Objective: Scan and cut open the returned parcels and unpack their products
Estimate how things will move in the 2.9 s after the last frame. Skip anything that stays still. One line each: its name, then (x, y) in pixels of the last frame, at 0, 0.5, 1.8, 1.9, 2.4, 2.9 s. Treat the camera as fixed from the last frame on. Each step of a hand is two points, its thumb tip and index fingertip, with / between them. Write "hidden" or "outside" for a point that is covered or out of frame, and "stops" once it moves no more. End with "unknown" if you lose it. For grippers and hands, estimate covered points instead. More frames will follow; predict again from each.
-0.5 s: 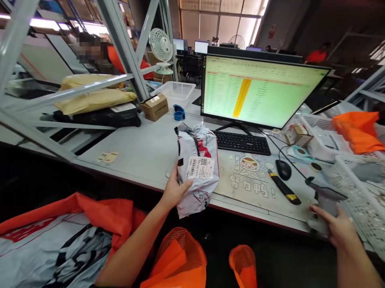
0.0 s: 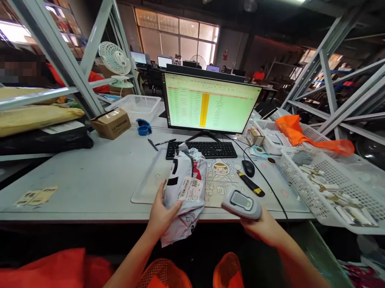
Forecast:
white plastic mailer parcel with black print: (185, 192) (156, 195) (199, 184) (200, 186) (190, 194) (175, 198)
grey barcode scanner: (242, 205) hidden (282, 189) stops
black and yellow utility knife: (250, 183) (250, 183) (254, 183) (256, 186) (198, 209) (255, 198)
left hand: (179, 197)/(163, 179) (149, 216)/(153, 202) (199, 215)/(199, 211) (197, 217)/(195, 218) (183, 225)/(181, 235) (152, 210)/(153, 208)

